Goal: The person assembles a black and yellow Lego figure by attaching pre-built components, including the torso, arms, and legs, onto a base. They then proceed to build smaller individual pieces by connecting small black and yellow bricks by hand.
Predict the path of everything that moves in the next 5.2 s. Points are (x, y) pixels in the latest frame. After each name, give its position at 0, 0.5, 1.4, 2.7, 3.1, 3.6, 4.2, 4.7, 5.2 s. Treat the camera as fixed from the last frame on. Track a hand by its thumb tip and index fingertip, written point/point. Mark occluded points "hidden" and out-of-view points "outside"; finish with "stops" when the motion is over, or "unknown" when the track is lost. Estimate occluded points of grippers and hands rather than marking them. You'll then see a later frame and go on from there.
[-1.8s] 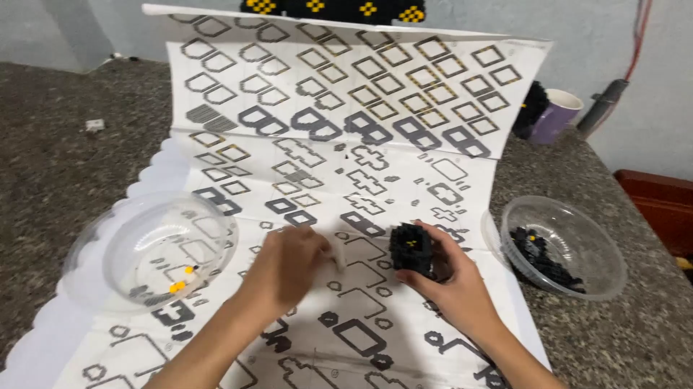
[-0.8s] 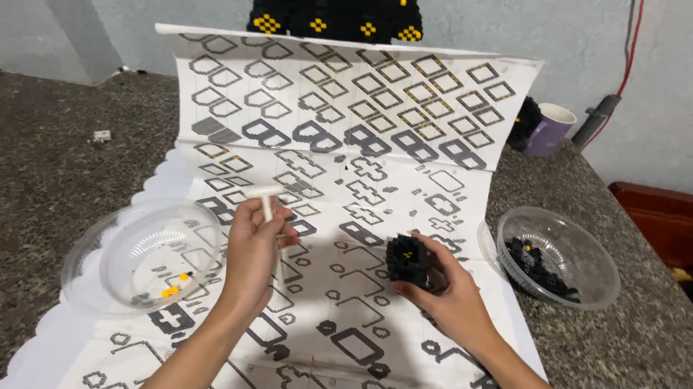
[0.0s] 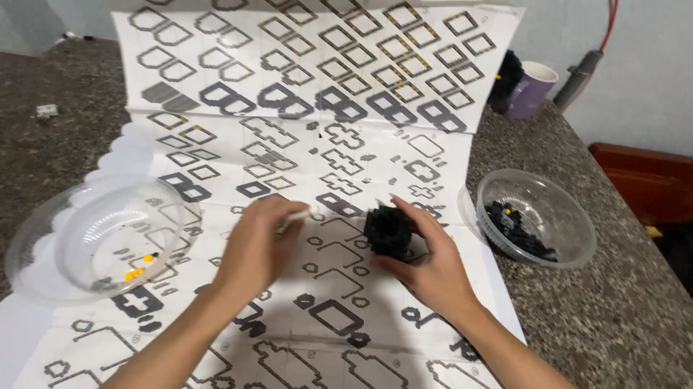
small black Lego forearm piece: (389, 232) (368, 247) (373, 250) (365, 236) (390, 227) stops
left hand: (300, 225)/(310, 210) (355, 272)/(357, 213) (342, 244)/(345, 218) (361, 227)/(373, 202) (309, 122)/(299, 69) outside outside outside outside
right hand: (374, 261)/(396, 200) (355, 281)/(370, 215) (465, 197)/(459, 173) (423, 187)/(417, 177) outside outside outside outside outside

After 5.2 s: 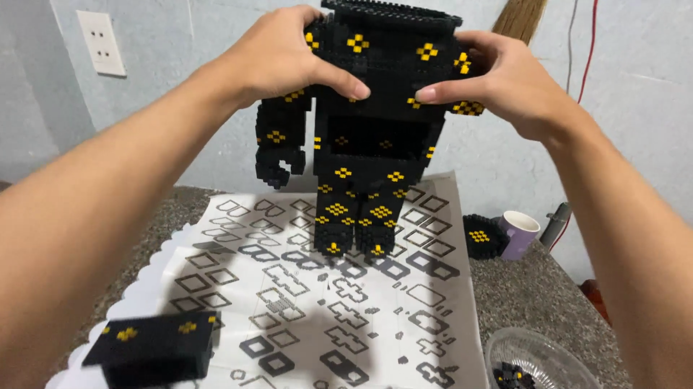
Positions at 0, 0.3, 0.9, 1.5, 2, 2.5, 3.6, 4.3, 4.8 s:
large black and yellow Lego figure: (375, 132) (382, 167) (377, 239) (379, 254) (375, 253) (375, 253) (375, 253) (379, 256) (380, 256)
black Lego drawer with yellow flowers: (155, 348) (155, 348) (155, 348) (155, 348) (170, 360) outside (160, 383) stops
left hand: (363, 100)/(342, 45) (370, 134)/(348, 91) (359, 219)/(345, 164) (358, 210)/(323, 137) (173, 382)/(192, 301) outside/(231, 336) (320, 355)/(293, 295) (377, 333)/(328, 274) (363, 333)/(309, 267)
right hand: (422, 99)/(422, 59) (433, 131)/(440, 83) (418, 221)/(425, 178) (461, 218)/(463, 179) outside/(437, 336) outside/(399, 364) outside/(415, 357) outside/(399, 372) outside/(402, 373)

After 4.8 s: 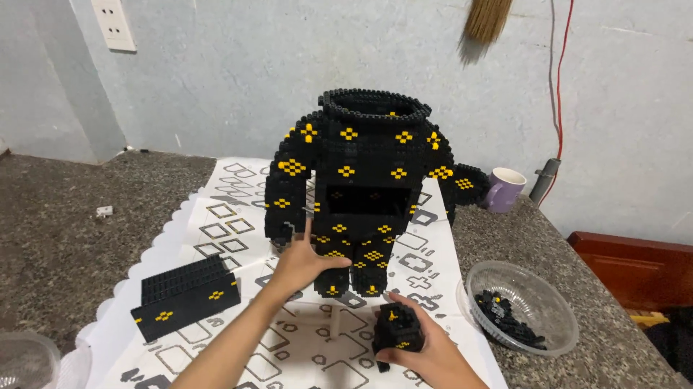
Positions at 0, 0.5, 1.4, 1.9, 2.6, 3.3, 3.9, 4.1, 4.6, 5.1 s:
small black Lego forearm piece: (397, 332) (399, 328) (399, 324) (397, 329) (378, 296) (390, 305) (385, 312) (377, 312) (356, 298) (350, 297)
large black and yellow Lego figure: (366, 197) (356, 201) (343, 205) stops
left hand: (353, 262)/(306, 213) (340, 267)/(296, 221) (329, 281)/(303, 259) (394, 367)/(385, 299) (379, 335)/(367, 275) (377, 341)/(372, 282) (385, 347)/(372, 286) (378, 340)/(372, 288) (348, 322)/(349, 274) (337, 310)/(350, 266)
right hand: (377, 352)/(387, 294) (381, 343)/(390, 304) (386, 331)/(397, 303) (444, 301)/(387, 304) (403, 325)/(401, 297) (393, 338)/(409, 278) (385, 342)/(413, 286) (385, 343)/(408, 287) (372, 353)/(388, 296) (372, 354)/(371, 313)

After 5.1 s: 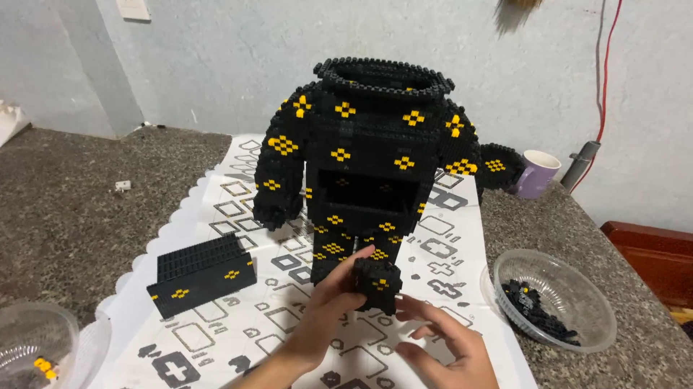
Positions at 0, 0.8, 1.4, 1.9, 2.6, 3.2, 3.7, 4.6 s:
small black Lego forearm piece: (377, 284) (370, 286) (402, 303) (420, 305) (416, 308) (423, 310) (424, 316) (417, 320)
left hand: (361, 296)/(374, 250) (390, 317)/(373, 259) (409, 347)/(396, 269) (399, 332)/(404, 277) (408, 335)/(413, 307) (409, 335)/(411, 311) (405, 337)/(407, 319) (423, 353)/(419, 322)
right hand: (396, 343)/(396, 300) (469, 288)/(462, 269) (436, 301)/(417, 296) (451, 293)/(425, 286) (450, 291)/(409, 293) (443, 304)/(418, 301) (442, 311)/(426, 303) (435, 316)/(426, 316)

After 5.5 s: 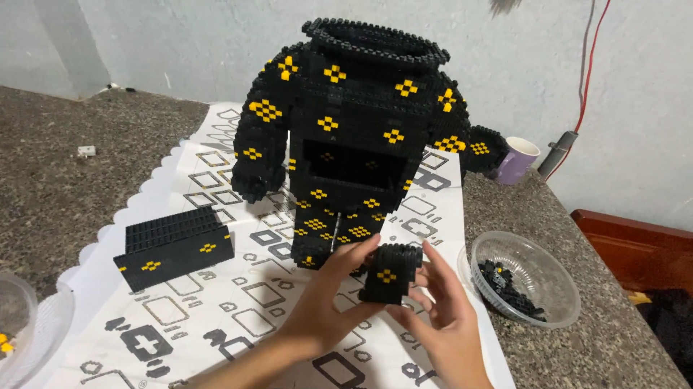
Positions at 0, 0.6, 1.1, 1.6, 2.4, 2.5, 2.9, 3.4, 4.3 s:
small black Lego forearm piece: (390, 274) (391, 285) (397, 285) (389, 283) (377, 269) (378, 274) (380, 281) (367, 275) (374, 291)
left hand: (385, 304)/(379, 240) (383, 312)/(384, 251) (385, 310)/(384, 254) (376, 312)/(381, 253) (380, 303)/(366, 247) (385, 313)/(369, 249) (390, 326)/(374, 251) (369, 310)/(361, 250) (384, 334)/(377, 262)
right hand: (393, 308)/(426, 244) (388, 318)/(414, 257) (393, 315)/(418, 259) (390, 315)/(411, 250) (401, 296)/(413, 243) (404, 296)/(410, 246) (396, 297)/(399, 251) (442, 261)/(436, 241) (417, 285)/(405, 271)

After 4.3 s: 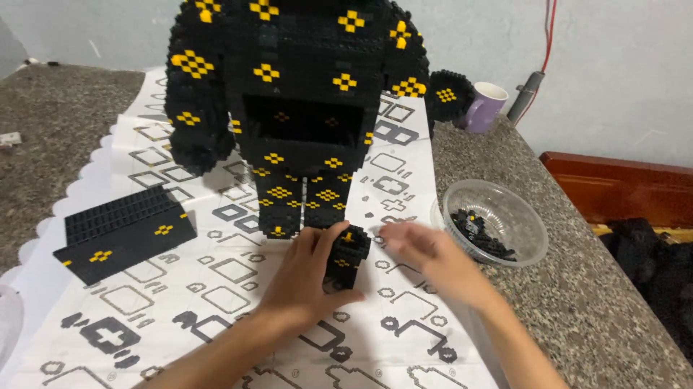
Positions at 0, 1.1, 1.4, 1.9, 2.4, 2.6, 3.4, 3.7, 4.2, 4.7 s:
small black Lego forearm piece: (346, 257) (234, 283) (234, 290) stops
large black and yellow Lego figure: (303, 112) (303, 112) (303, 112) (303, 112) (304, 116) (305, 114) (413, 116) (494, 91) (535, 86) (588, 83)
left hand: (360, 298)/(347, 227) (265, 315)/(275, 232) (266, 318)/(275, 236) (270, 228)/(223, 168) (281, 155)/(234, 113) (285, 157)/(258, 116) (362, 143)/(318, 83) (454, 111)/(410, 64) (480, 123)/(493, 114) (490, 141)/(471, 120)
right hand: (389, 246)/(377, 233) (350, 321)/(357, 246) (355, 323)/(358, 248) (352, 313)/(363, 248) (356, 311)/(363, 248) (351, 311)/(365, 245) (418, 152)/(457, 110) (550, 88)/(537, 66) (582, 88)/(567, 82) (634, 95)/(614, 75)

